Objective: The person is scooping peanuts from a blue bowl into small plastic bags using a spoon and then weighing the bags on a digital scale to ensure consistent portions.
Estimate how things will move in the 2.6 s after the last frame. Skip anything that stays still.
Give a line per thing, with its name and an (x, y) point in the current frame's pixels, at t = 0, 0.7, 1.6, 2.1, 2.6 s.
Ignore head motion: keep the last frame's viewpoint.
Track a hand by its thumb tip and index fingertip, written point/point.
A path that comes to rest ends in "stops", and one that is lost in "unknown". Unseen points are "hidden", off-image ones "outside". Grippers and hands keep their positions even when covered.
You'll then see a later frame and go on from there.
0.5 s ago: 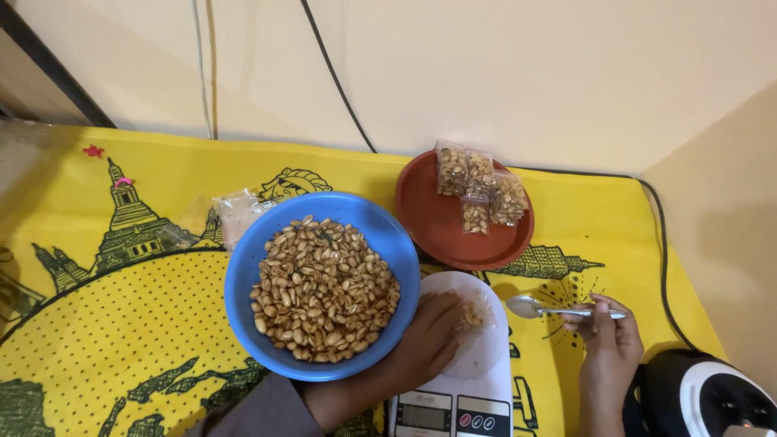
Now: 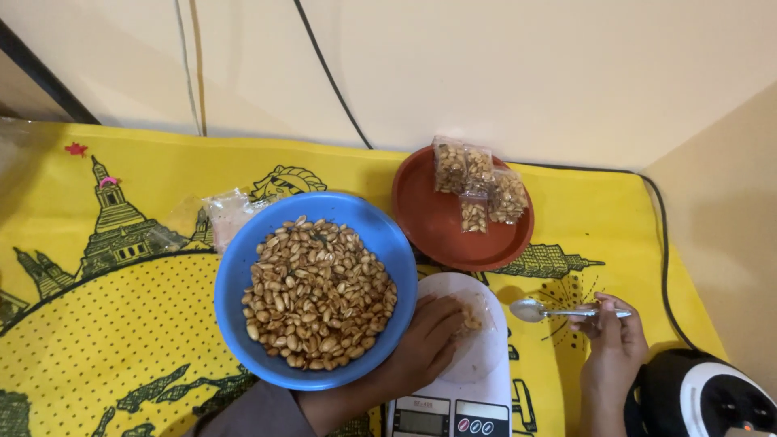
metal spoon: (560, 312) (560, 313) (534, 313) (527, 318) (524, 315)
right hand: (608, 302)/(598, 296) (607, 302)/(596, 298) (575, 306)/(566, 298) (565, 316)/(560, 306) (559, 307)/(550, 300)

